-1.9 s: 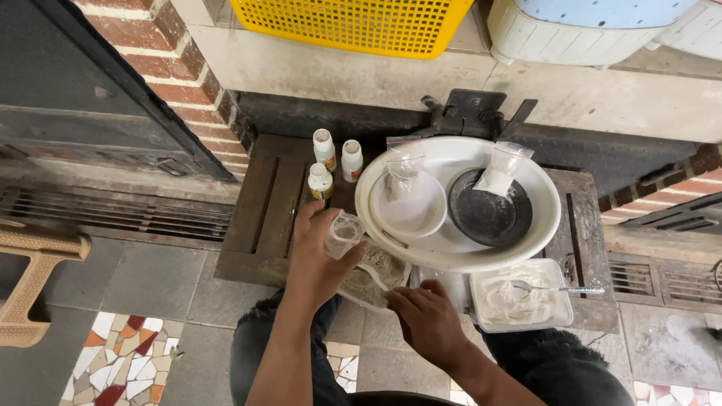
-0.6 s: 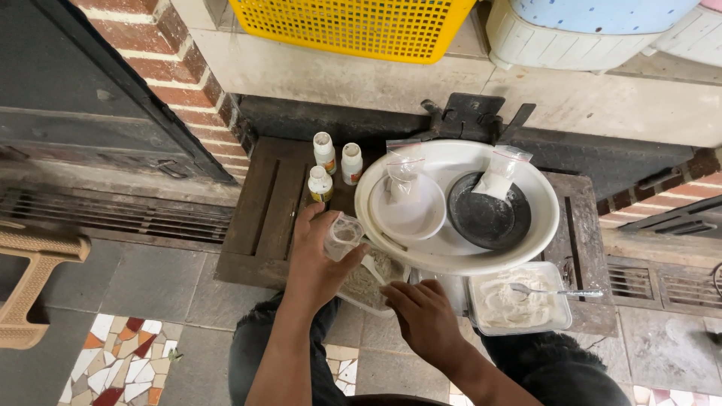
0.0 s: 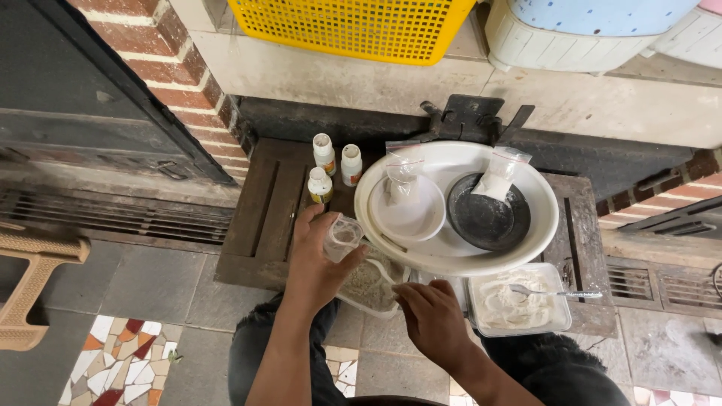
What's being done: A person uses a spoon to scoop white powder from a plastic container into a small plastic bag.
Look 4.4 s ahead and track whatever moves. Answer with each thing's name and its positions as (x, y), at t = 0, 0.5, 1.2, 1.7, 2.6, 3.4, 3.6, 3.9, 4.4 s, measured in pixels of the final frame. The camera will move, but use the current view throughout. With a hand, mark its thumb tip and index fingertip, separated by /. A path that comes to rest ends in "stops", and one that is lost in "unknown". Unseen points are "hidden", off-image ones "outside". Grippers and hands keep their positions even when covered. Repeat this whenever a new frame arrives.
small clear plastic bag: (343, 237) (343, 237) (344, 238) (344, 238) (344, 237) (371, 264) (353, 248) (346, 241) (350, 242)
white plastic spoon: (387, 277) (378, 283) (376, 283) (389, 273) (392, 271) (396, 276) (409, 262) (383, 282) (386, 278)
left hand: (364, 249)/(339, 216) (364, 249)/(339, 216) (364, 250)/(340, 217) (364, 250)/(341, 217) (364, 250)/(341, 219) (390, 277)/(380, 242) (368, 258)/(355, 236) (364, 252)/(348, 227) (363, 254)/(349, 225)
right hand: (396, 299)/(393, 290) (396, 303)/(392, 294) (391, 302)/(388, 295) (405, 291)/(400, 284) (430, 272)/(416, 276) (416, 301)/(409, 290) (447, 298)/(438, 291) (405, 296)/(398, 286) (408, 291)/(402, 284)

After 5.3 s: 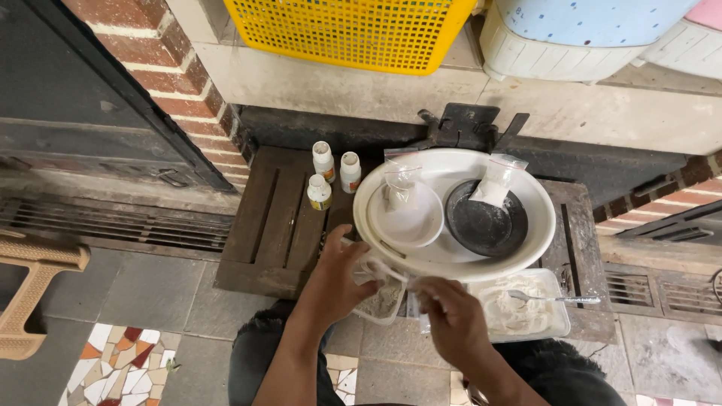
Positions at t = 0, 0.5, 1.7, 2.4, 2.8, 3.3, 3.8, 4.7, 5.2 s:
small clear plastic bag: (367, 268) (343, 247) (362, 263) (347, 248) (348, 249) (349, 250) (348, 249) (373, 275) (335, 241)
white plastic spoon: (395, 274) (370, 295) (412, 269) (384, 291) (397, 281) (397, 279) (395, 282) (401, 280) (390, 278)
left hand: (379, 284)/(374, 252) (358, 258)/(343, 237) (368, 276)/(357, 252) (363, 257)/(348, 236) (362, 260)/(348, 235) (362, 260)/(348, 234) (363, 261)/(348, 237) (393, 290)/(384, 258) (351, 254)/(330, 228)
right hand: (429, 293)/(413, 289) (388, 311)/(383, 302) (460, 282)/(448, 278) (410, 303)/(401, 294) (409, 305)/(407, 296) (411, 299)/(408, 293) (411, 299)/(409, 291) (433, 300)/(419, 299) (403, 303)/(397, 291)

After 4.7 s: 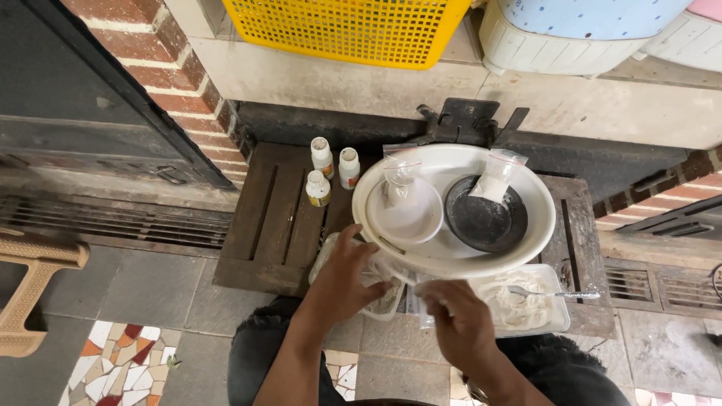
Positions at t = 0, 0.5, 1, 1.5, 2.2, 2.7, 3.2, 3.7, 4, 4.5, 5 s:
small clear plastic bag: (372, 271) (334, 237) (340, 240) (343, 243) (346, 244) (347, 245) (347, 246) (371, 263) (343, 245) (334, 235) (335, 235)
white plastic spoon: (400, 276) (389, 274) (380, 274) (385, 274) (387, 280) (390, 279) (400, 277) (404, 273) (400, 273) (365, 287) (351, 290)
left hand: (393, 286)/(383, 253) (350, 250)/(329, 224) (358, 250)/(338, 225) (360, 252)/(343, 227) (362, 255)/(346, 231) (363, 255)/(346, 230) (363, 258)/(347, 233) (388, 279)/(380, 246) (360, 258)/(347, 244) (352, 245)/(331, 219) (353, 245)/(333, 218)
right hand: (433, 296)/(419, 294) (403, 299)/(396, 287) (385, 297)/(383, 289) (392, 301)/(389, 295) (396, 302)/(398, 295) (401, 299)/(402, 292) (423, 291)/(417, 288) (432, 292)/(424, 293) (434, 303)/(430, 298) (379, 307)/(377, 302) (360, 307)/(358, 301)

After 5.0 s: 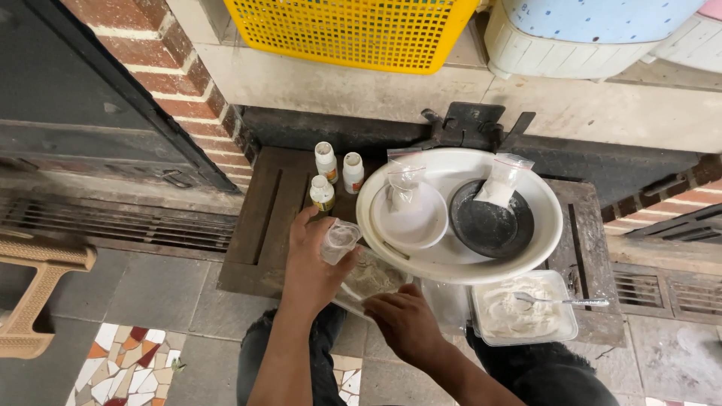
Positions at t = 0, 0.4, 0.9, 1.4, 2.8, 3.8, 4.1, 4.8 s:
small clear plastic bag: (340, 240) (341, 240) (334, 234) (340, 238) (350, 250) (352, 251) stops
white plastic spoon: (355, 295) (380, 286) (391, 282) (396, 282) (418, 275) (386, 290) (402, 286) (403, 288)
left hand: (358, 250)/(337, 222) (357, 253)/(337, 221) (348, 238)/(331, 214) (356, 249)/(333, 218) (369, 264)/(352, 233) stops
right hand: (365, 313)/(362, 306) (397, 308)/(395, 298) (407, 305)/(404, 295) (414, 299)/(410, 290) (470, 290)/(459, 283) (404, 303)/(399, 294) (420, 302)/(418, 295) (418, 303)/(416, 295)

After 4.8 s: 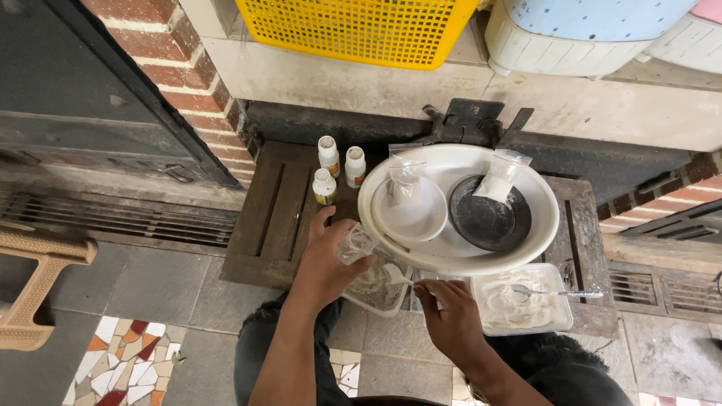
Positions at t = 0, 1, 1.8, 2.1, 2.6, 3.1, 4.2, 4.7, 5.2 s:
small clear plastic bag: (357, 244) (356, 244) (371, 260) (345, 237) (349, 239) (350, 240) (377, 264) (346, 236) (347, 235)
white plastic spoon: (403, 279) (409, 275) (408, 274) (389, 284) (393, 277) (394, 277) (417, 266) (404, 272) (391, 274)
left hand: (373, 256)/(360, 227) (374, 257)/(357, 229) (387, 274)/(380, 244) (360, 246)/(343, 220) (367, 248)/(348, 223) (367, 249)/(350, 222) (391, 283)/(387, 249) (361, 245)/(340, 221) (361, 245)/(341, 218)
right hand: (418, 293)/(416, 285) (442, 277)/(432, 285) (431, 301)/(429, 295) (416, 303)/(408, 295) (411, 297)/(407, 287) (414, 292)/(410, 283) (457, 280)/(449, 274) (432, 299)/(429, 292) (413, 297)/(407, 286)

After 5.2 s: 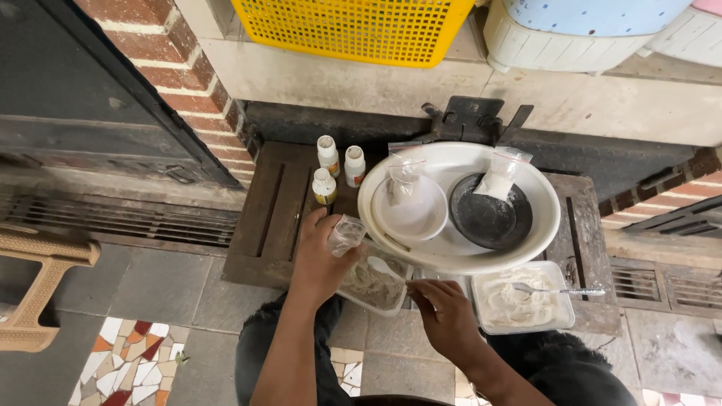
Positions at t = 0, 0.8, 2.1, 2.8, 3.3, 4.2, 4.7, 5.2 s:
small clear plastic bag: (346, 235) (346, 235) (351, 238) (379, 262) (348, 237) (354, 241) stops
white plastic spoon: (391, 273) (391, 275) (396, 273) (413, 267) (403, 286) (401, 277) (406, 280) (396, 286)
left hand: (361, 245)/(340, 218) (362, 244)/(344, 219) (368, 247)/(350, 221) (393, 281)/(390, 246) (361, 249)/(346, 222) (369, 250)/(355, 226) stops
right hand: (414, 296)/(407, 285) (413, 295)/(405, 285) (417, 288)/(412, 277) (450, 281)/(437, 277) (443, 297)/(428, 294) (408, 303)/(400, 301) (402, 305)/(408, 309) (393, 317)/(396, 311)

